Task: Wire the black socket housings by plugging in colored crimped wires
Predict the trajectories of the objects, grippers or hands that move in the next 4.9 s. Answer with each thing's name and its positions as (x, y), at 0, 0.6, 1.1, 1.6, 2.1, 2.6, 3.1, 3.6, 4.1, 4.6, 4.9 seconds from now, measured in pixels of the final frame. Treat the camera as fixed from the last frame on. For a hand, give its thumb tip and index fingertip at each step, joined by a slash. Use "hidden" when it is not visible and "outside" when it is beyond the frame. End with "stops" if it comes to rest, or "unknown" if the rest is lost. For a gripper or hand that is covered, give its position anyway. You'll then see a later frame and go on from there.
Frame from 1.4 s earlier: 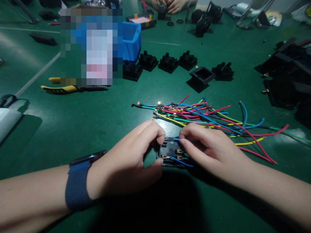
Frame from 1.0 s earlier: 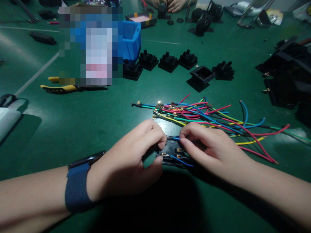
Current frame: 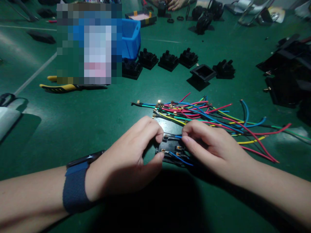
short blue crimped wire: (178, 137) (199, 118) (183, 135) (181, 141) (181, 144) stops
left hand: (159, 150)/(161, 145) (163, 154)/(164, 142) (165, 155)/(164, 143) (167, 155)/(165, 143) (167, 156)/(165, 143) (167, 156)/(165, 143) (161, 147)/(164, 144) (161, 146)/(162, 146) (162, 146)/(164, 144) stops
right hand: (184, 139)/(185, 144) (204, 125)/(202, 128) (188, 135)/(192, 146) (185, 140)/(195, 150) (184, 142)/(191, 149) (183, 142)/(189, 148) (185, 146)/(190, 148) stops

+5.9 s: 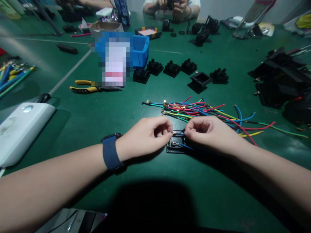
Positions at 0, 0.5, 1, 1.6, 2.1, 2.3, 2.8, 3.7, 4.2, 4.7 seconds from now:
left hand: (171, 136)/(172, 136) (172, 132)/(168, 140) (172, 134)/(170, 143) stops

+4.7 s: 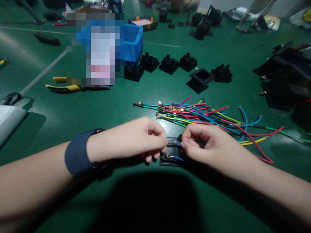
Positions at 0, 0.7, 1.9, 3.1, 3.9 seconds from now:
right hand: (185, 150)/(189, 151) (180, 147)/(189, 151) (181, 148)/(186, 148) (179, 148)/(187, 148) (179, 145)/(187, 148)

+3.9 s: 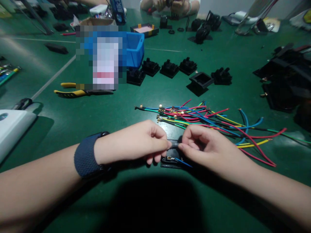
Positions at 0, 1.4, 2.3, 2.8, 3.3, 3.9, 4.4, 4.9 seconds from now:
left hand: (174, 147)/(162, 157) (170, 143)/(166, 145) (168, 143)/(168, 145) (167, 143)/(167, 144) (169, 144)/(162, 144) (166, 145)/(163, 145) (167, 143)/(164, 145) (170, 145)/(164, 145)

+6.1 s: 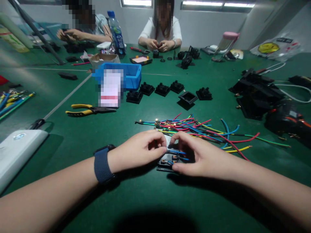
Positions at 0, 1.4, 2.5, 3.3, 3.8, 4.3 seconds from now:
black socket housing: (168, 161) (168, 142) (168, 144) stops
short blue crimped wire: (177, 152) (172, 140) (172, 144) (173, 147) stops
left hand: (167, 150)/(166, 151) (167, 151)/(169, 133) (165, 153)/(170, 134) (163, 156)/(171, 135) (165, 157)/(172, 138) (165, 156)/(172, 135)
right hand: (175, 167)/(171, 150) (177, 152)/(169, 134) (177, 151)/(169, 136) (178, 154)/(168, 139) stops

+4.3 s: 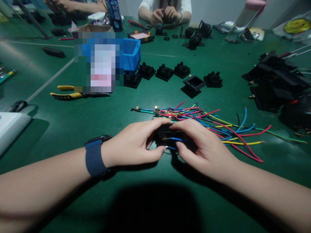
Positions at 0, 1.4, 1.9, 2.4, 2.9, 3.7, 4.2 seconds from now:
short blue crimped wire: (174, 138) (170, 130) stops
left hand: (164, 148)/(173, 125) (162, 128)/(168, 124) (164, 139)/(169, 123) (163, 139)/(169, 124) (162, 143)/(170, 123) (158, 138)/(171, 123) (157, 138)/(173, 123)

